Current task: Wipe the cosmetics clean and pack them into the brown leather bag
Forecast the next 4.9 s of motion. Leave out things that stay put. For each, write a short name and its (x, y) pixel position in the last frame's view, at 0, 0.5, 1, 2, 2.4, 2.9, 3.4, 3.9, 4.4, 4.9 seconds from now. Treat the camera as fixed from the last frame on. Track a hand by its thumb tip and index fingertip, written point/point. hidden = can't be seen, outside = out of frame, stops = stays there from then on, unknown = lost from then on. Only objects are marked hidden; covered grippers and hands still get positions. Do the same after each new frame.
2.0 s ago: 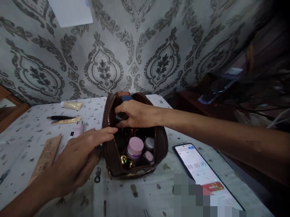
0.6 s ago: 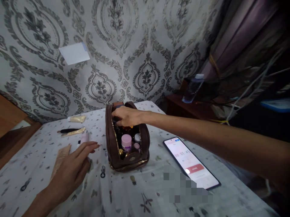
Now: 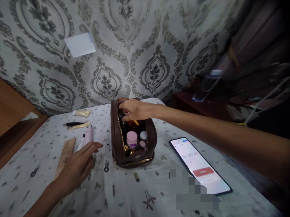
black cosmetic tube with silver cap: (73, 124) (73, 124) (73, 124) (68, 131) (54, 144) outside outside outside outside outside
white wipe: hidden (68, 154) (66, 150) (61, 143) (57, 160) outside (92, 203) (61, 204) (47, 194) hidden
left hand: (91, 155)/(102, 147) (65, 143)/(71, 139) (75, 127)/(75, 125) (67, 134)/(68, 133) (58, 151)/(63, 140) (65, 205)/(74, 192) (85, 213)/(96, 194) (65, 209)/(73, 194) (43, 198)/(55, 185) unknown
right hand: (123, 119)/(121, 116) (73, 202)/(83, 201) outside outside (77, 216)/(85, 196) (88, 210)/(93, 195) (95, 203)/(96, 203) (97, 202)/(91, 197) outside/(88, 204) outside

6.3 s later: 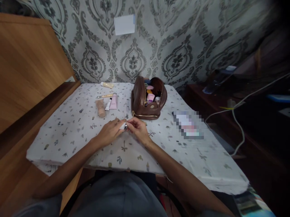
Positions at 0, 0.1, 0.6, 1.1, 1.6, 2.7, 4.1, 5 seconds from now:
black cosmetic tube with silver cap: (125, 127) (124, 127) (118, 127) (127, 128) (119, 127) (127, 126) (123, 134) (123, 132)
white wipe: (122, 127) (122, 126) (106, 129) (124, 129) (108, 130) (119, 130) (123, 123) (122, 129)
left hand: (122, 129)/(126, 121) (121, 129)/(124, 120) (105, 133)/(109, 123) (119, 133)/(125, 124) (104, 134)/(109, 127) (118, 132)/(125, 125) (120, 125)/(127, 121) (117, 131)/(127, 128)
right hand: (125, 122)/(127, 124) (125, 123)/(127, 124) (126, 121)/(129, 123) (127, 120)/(130, 127) (130, 117)/(129, 123) (132, 117)/(130, 118) (126, 125)/(122, 123) (125, 131)/(124, 127)

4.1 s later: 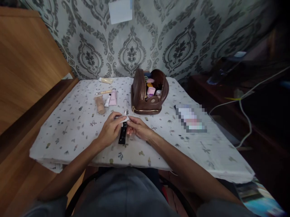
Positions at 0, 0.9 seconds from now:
white wipe: (123, 119) (122, 126)
left hand: (120, 122)/(127, 117) (117, 128)/(127, 124)
right hand: (126, 121)/(123, 120) (125, 127)/(124, 123)

